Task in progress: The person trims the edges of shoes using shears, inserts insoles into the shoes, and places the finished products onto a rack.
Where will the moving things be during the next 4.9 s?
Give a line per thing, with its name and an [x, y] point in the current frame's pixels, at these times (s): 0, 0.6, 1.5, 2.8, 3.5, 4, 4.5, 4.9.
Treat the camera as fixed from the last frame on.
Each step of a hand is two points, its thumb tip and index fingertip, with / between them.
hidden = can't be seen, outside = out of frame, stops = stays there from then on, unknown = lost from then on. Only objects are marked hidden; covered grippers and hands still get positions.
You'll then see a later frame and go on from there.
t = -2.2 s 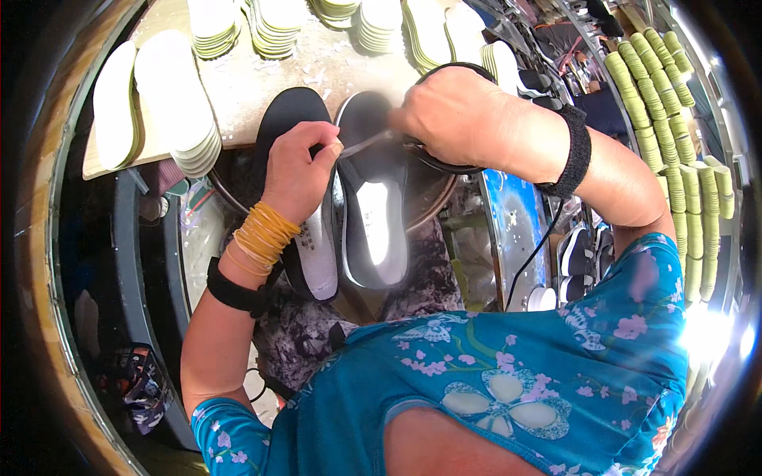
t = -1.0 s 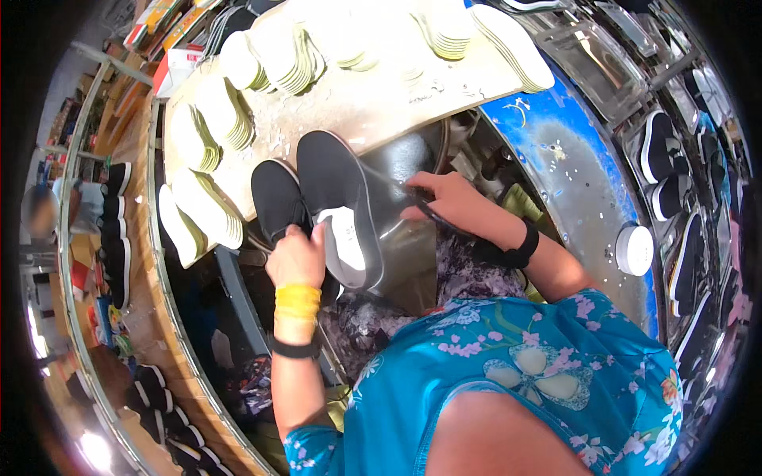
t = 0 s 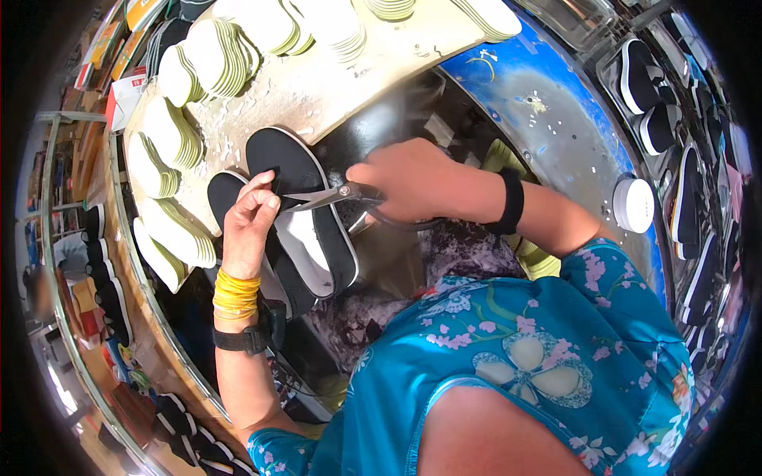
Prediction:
black-handled shears: [355, 194] [352, 200] [408, 185] [379, 197] [409, 169] [346, 190] [274, 283] [391, 59]
black slip-on shoe: [256, 250] [256, 250] [256, 250] [256, 250] [253, 242] [196, 412] hidden hidden
black slip-on shoe: [304, 212] [323, 211] [324, 208] [324, 210] [320, 207] [233, 386] hidden hidden
left hand: [276, 201]/[277, 204] [246, 218]/[248, 216] [303, 214]/[313, 191] [313, 194]/[311, 195] [274, 247]/[252, 260] [236, 395]/[237, 397] [255, 436]/[254, 438] [244, 274]/[235, 265]
right hand: [372, 210]/[370, 184] [363, 224]/[357, 197] [408, 211]/[408, 181] [394, 217]/[382, 188] [408, 200]/[395, 163] [344, 211]/[331, 190] [282, 305]/[273, 277] [407, 98]/[390, 66]

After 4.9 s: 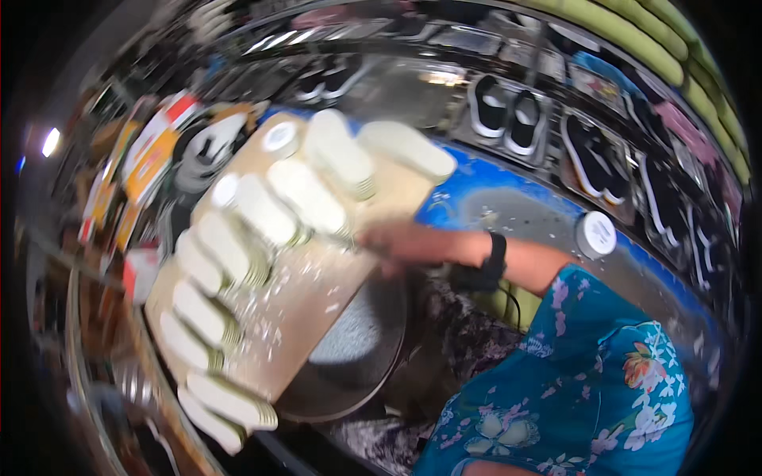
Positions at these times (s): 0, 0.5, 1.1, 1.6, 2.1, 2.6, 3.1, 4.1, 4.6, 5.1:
black-handled shears: [363, 246] [478, 100] [378, 336] [351, 419] [370, 392] [342, 408] [351, 413] [518, 257] stops
black slip-on shoe with black sole: [486, 107] [467, 102] [343, 238] [303, 401] [302, 415] [342, 422] [324, 431] [272, 389] [304, 401] [304, 401]
black slip-on shoe with black sole: [524, 121] [507, 108] [411, 216] [327, 375] [307, 469] [333, 465] [349, 439] [318, 383] [330, 369] [330, 369]
left hand: [298, 429]/[288, 423] [372, 377]/[366, 371] [346, 382]/[334, 367] [315, 400]/[319, 408] [309, 461]/[309, 447] [330, 471]/[330, 455] [320, 436]/[322, 418] [323, 402]/[316, 395] [225, 397]/[217, 386] [204, 366]/[193, 358]
right hand: [385, 274]/[364, 250] [495, 117]/[487, 89] [416, 302]/[379, 274] [363, 395]/[338, 373] [379, 392]/[366, 381] [349, 419]/[338, 392] [364, 421]/[356, 394] [362, 400]/[324, 357] [260, 342]/[246, 328] [224, 334]/[219, 328]

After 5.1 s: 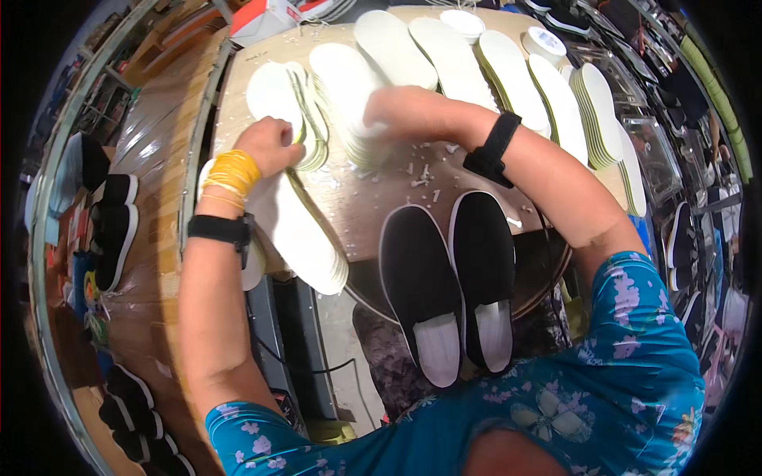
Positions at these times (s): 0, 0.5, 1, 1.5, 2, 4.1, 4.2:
black slip-on shoe with black sole: [423, 292] [423, 292] [423, 292] [423, 292] [418, 272] hidden hidden
black slip-on shoe with black sole: [483, 276] [483, 276] [483, 276] [483, 276] [486, 253] hidden hidden
black shoe with orange sole: [700, 288] [700, 288] [700, 288] [700, 288] [700, 288] [704, 205] [701, 201]
black shoe with orange sole: [696, 302] [696, 302] [696, 302] [696, 302] [696, 302] [704, 225] [701, 223]
white and green insole: [276, 107] [315, 288] [526, 411] [468, 335] [443, 294] hidden hidden
white and green insole: [348, 95] [599, 179] [573, 407] [527, 312] [502, 282] hidden hidden
left hand: [298, 151]/[283, 132] [168, 342]/[184, 306] [466, 444]/[473, 419] [431, 349]/[434, 331] [418, 351]/[416, 306] [509, 323]/[506, 305] [507, 331]/[505, 313]
right hand: [379, 137]/[377, 126] [693, 197]/[685, 169] [524, 433]/[522, 428] [517, 328]/[515, 320] [495, 321]/[490, 313] [651, 184]/[654, 176] [653, 186]/[655, 183]

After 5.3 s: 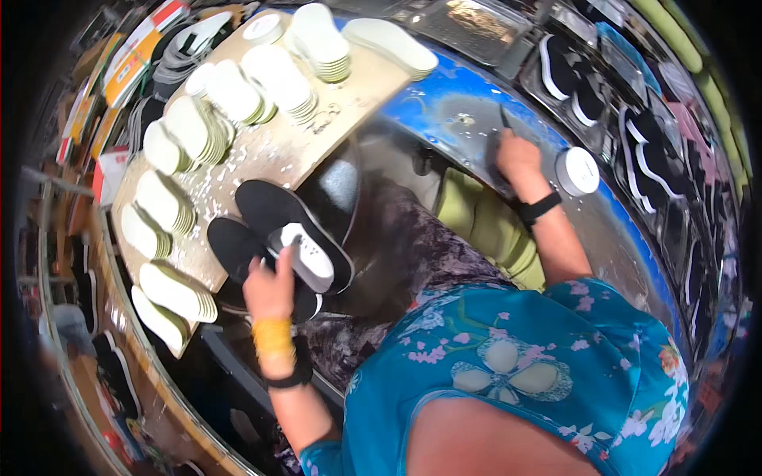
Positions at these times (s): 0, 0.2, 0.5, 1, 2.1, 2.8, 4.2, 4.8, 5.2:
black-handled shears: [506, 137] [508, 146] [516, 141] [371, 214] [348, 278] [332, 308] [311, 316] [529, 23] [494, 11]
black shoe with orange sole: [250, 262] [223, 265] [191, 288] [233, 323] [246, 311] [235, 330] outside hidden hidden
black shoe with orange sole: [294, 234] [283, 235] [279, 276] [296, 362] [302, 348] [253, 369] outside hidden hidden
black slip-on shoe with black sole: [556, 65] [556, 65] [556, 65] [556, 65] [556, 65] [556, 65] [556, 65] [556, 65] [490, 10]
black slip-on shoe with black sole: [585, 93] [585, 93] [585, 93] [585, 93] [585, 93] [585, 93] hidden [534, 42] [518, 35]
left hand: [279, 252]/[265, 268] [275, 253]/[274, 267] [269, 302]/[265, 312] [273, 359]/[261, 340] [269, 356]/[261, 339] [263, 338]/[278, 323] outside [344, 259]/[325, 252] [340, 267]/[328, 263]
right hand: [499, 146]/[502, 144] [514, 141]/[515, 137] [522, 146]/[526, 136] [383, 232]/[363, 219] [371, 298]/[342, 267] [358, 321]/[327, 296] [330, 333]/[313, 306] [529, 40]/[530, 15] [490, 23]/[496, 4]

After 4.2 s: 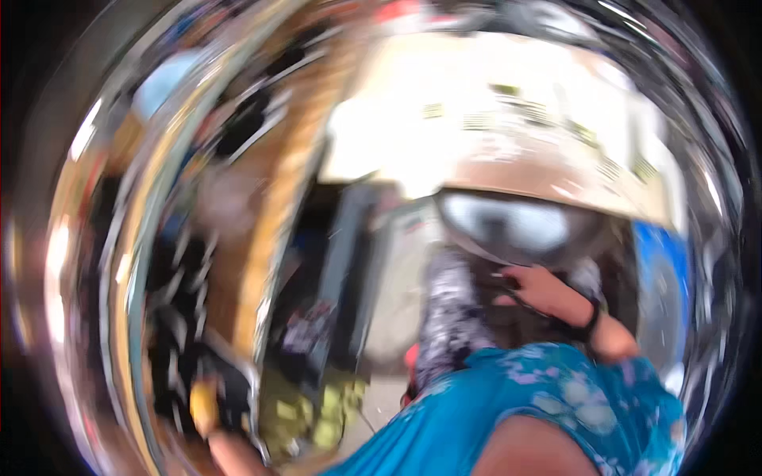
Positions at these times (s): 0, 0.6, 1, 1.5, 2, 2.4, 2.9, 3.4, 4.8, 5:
black-handled shears: [512, 283] [738, 269] [731, 239] [553, 285] [598, 273] [562, 254] [545, 244] [546, 243] hidden hidden
black slip-on shoe with black sole: [726, 282] [726, 282] hidden [502, 185] [483, 205] [445, 233] [457, 263] [429, 281] [480, 225] [480, 225]
black slip-on shoe with black sole: hidden [728, 284] [725, 270] [618, 221] [531, 232] [437, 255] [432, 277] [458, 273] [524, 244] [524, 244]
left hand: [230, 309]/[230, 307] [537, 276]/[531, 258] [532, 278]/[524, 266] [512, 215]/[516, 203] [517, 232]/[491, 235] [444, 255]/[448, 233] [427, 277]/[438, 260] [430, 275]/[445, 262] [418, 184]/[417, 176] [490, 98]/[484, 79]
right hand: [500, 307]/[503, 278] [726, 280]/[739, 265] [720, 244]/[732, 236] [556, 285]/[550, 263] [577, 271]/[580, 248] [545, 281]/[554, 247] [522, 262]/[533, 240] [527, 261]/[538, 237] [563, 175]/[562, 155] [541, 121]/[538, 103]

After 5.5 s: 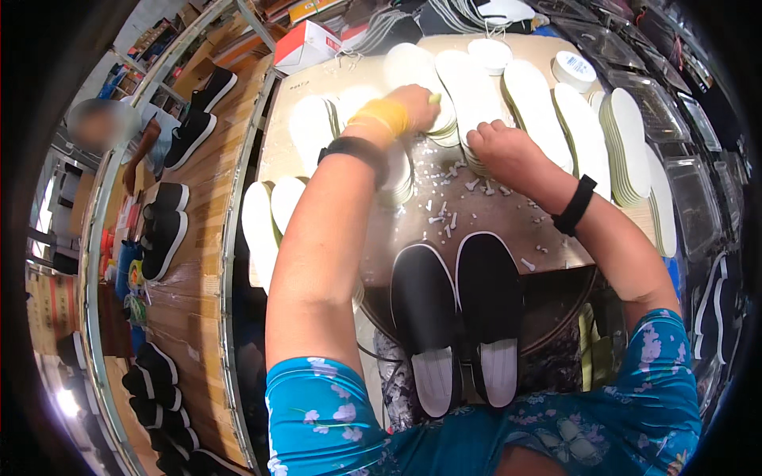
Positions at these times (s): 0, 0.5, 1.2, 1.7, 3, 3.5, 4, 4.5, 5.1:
black slip-on shoe with black sole: [425, 327] [425, 327] [425, 327] [431, 321] [188, 337] [155, 257] hidden hidden hidden
black slip-on shoe with black sole: [491, 315] [491, 315] [491, 315] [484, 284] [174, 289] [156, 222] hidden hidden hidden
black slip-on shoe: hidden hidden hidden hidden hidden hidden hidden [726, 247] [577, 304]
black slip-on shoe: hidden hidden hidden hidden hidden hidden [738, 234] [738, 226] [510, 312]
white and green insole: [417, 81] [315, 385] [444, 376] [429, 357] hidden hidden hidden hidden hidden
white and green insole: [469, 95] [585, 318] [511, 368] [494, 309] [164, 303] hidden hidden hidden hidden
left hand: [442, 110]/[420, 103] [188, 404]/[196, 376] [434, 407]/[443, 386] [425, 355]/[423, 342] [166, 319]/[166, 321] [143, 236]/[133, 234] [289, 245]/[299, 237] [539, 349]/[538, 330] [458, 322]/[422, 298]
right hand: [486, 146]/[488, 144] [709, 326]/[710, 295] [519, 419]/[521, 412] [506, 350]/[508, 347] [509, 342]/[503, 332] [482, 322]/[486, 316] [655, 247]/[656, 235] [713, 184]/[709, 195] [498, 369]/[505, 361]

